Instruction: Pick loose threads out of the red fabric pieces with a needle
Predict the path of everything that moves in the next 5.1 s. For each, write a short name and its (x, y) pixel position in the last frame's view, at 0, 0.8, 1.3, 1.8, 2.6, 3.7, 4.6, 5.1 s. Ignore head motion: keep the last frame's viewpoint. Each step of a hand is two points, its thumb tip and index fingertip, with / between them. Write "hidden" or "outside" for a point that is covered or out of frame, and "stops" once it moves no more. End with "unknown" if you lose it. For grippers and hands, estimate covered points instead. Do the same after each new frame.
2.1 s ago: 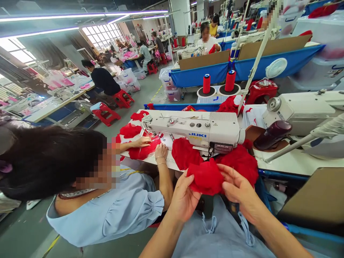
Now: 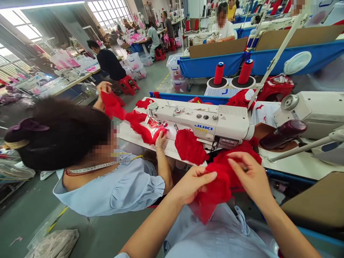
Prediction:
sheer red fabric piece: (215, 186) (213, 180) (211, 170) (215, 166) (217, 174) (222, 179) (217, 185) (214, 182)
left hand: (219, 176)/(221, 182) (213, 166)/(220, 168) (209, 165)/(212, 163) (202, 159)/(212, 151) (214, 175)/(212, 181) (214, 180)/(213, 181) (214, 172)/(216, 172) (219, 176)/(224, 175)
right hand: (230, 162)/(228, 164) (217, 181)/(220, 176) (217, 179)/(218, 172) (213, 183)/(211, 175) (222, 165)/(226, 162) unknown

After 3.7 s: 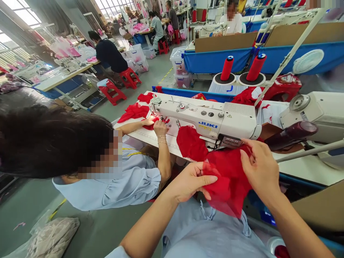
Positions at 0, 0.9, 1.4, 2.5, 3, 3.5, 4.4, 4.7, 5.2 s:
sheer red fabric piece: (228, 179) (222, 186) (221, 183) (208, 158) (163, 158) (184, 169) (232, 173) stops
left hand: (221, 181)/(218, 180) (220, 171)/(222, 172) (226, 176)/(231, 176) (194, 146)/(194, 151) (161, 140)/(163, 136) (182, 144)/(182, 145) (225, 151)/(218, 157) (232, 169)/(226, 162) (228, 167)/(226, 163)

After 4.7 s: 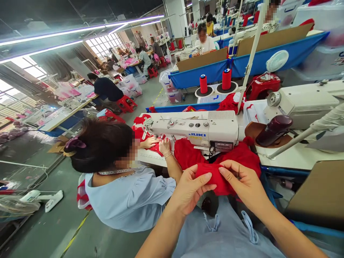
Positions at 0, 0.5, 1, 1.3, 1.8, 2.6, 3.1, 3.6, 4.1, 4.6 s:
sheer red fabric piece: (214, 178) (214, 178) (213, 177) (213, 177) (205, 171) (207, 174) stops
thin metal needle: hidden hidden hidden (225, 166) (213, 178) (209, 165) stops
left hand: (214, 174)/(212, 168) (211, 172)/(211, 169) (206, 167)/(211, 170) (205, 167)/(210, 173) (204, 166)/(209, 165) (209, 166)/(209, 165) (210, 166)/(210, 164) (209, 164)/(210, 166) (210, 165)/(211, 165) (207, 164)/(211, 166)
right hand: (220, 168)/(218, 172) (228, 169)/(222, 167) (225, 166)/(222, 170) (227, 165)/(224, 169) (219, 179)/(213, 178) (225, 177)/(208, 163) (227, 176)/(208, 164) (224, 175)/(208, 162) (224, 176)/(210, 165) (223, 176)/(209, 166)

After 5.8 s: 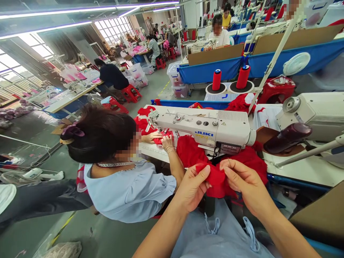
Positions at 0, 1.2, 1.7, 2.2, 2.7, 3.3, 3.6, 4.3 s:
sheer red fabric piece: (215, 180) (214, 177) (210, 171) (207, 170) (205, 170) (207, 170) (210, 172) (210, 173)
right hand: (225, 167)/(221, 170) (224, 171)/(219, 168) (225, 176)/(219, 168) (233, 182)/(218, 169) (235, 182)/(219, 170) (230, 181)/(216, 169) (229, 178)/(216, 167) (234, 179)/(218, 167)

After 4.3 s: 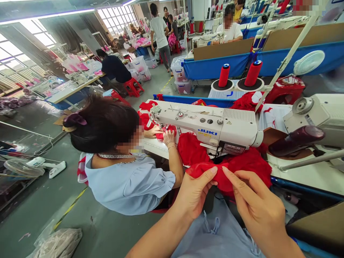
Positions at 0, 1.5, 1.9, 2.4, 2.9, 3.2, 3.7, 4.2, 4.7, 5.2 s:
sheer red fabric piece: (214, 174) (210, 172) (208, 173) (209, 175) (207, 174) (205, 174) (205, 173) (205, 174) (204, 176) (206, 178)
thin metal needle: (223, 168) (221, 169) (221, 170) (221, 172) (219, 172) (218, 173) (219, 173) (219, 176) (221, 181) (216, 185)
left hand: (219, 167)/(218, 166) (218, 169)/(218, 173) (219, 172)/(220, 174) (219, 172)/(219, 179) (216, 171)/(218, 176) (216, 173)/(219, 173) (217, 173)/(220, 174) (217, 172)/(219, 181) (223, 181)/(222, 181) (220, 180)/(226, 185)
right hand: (239, 182)/(223, 169) (234, 183)/(220, 169) (234, 186)/(220, 173) (225, 182)/(220, 173) (229, 186)/(217, 174) (229, 187)/(216, 176) (227, 185)/(215, 176) (224, 183)/(219, 177) (224, 184)/(223, 176) (220, 190)/(215, 189)

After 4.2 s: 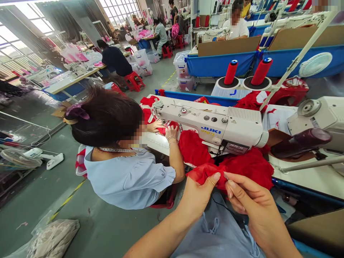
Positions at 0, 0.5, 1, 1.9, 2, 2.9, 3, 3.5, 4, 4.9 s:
sheer red fabric piece: (210, 173) (208, 174) (210, 176) (217, 190) (216, 191) (219, 184) (218, 182) (215, 175) (221, 189) (209, 184)
thin metal needle: (225, 175) (225, 180) (221, 184) (229, 185) (229, 189) (236, 186) (240, 184) (217, 190) (250, 174) (232, 177)
left hand: (223, 171)/(223, 180) (229, 181)/(228, 181) (225, 179)/(230, 184) (245, 211)/(226, 201) (244, 209)/(222, 202) (219, 169)/(221, 181) (217, 168)/(220, 178) (233, 182)/(231, 192) (228, 178)/(231, 189) (205, 167)/(210, 176)
right hand: (229, 183)/(224, 176) (229, 184)/(227, 175) (225, 189)/(220, 188) (229, 187)/(228, 194) (230, 190)/(229, 196) (236, 184)/(237, 189) (241, 185)/(242, 189) (223, 191)/(219, 196) (245, 175)/(247, 184) (236, 181)/(230, 179)

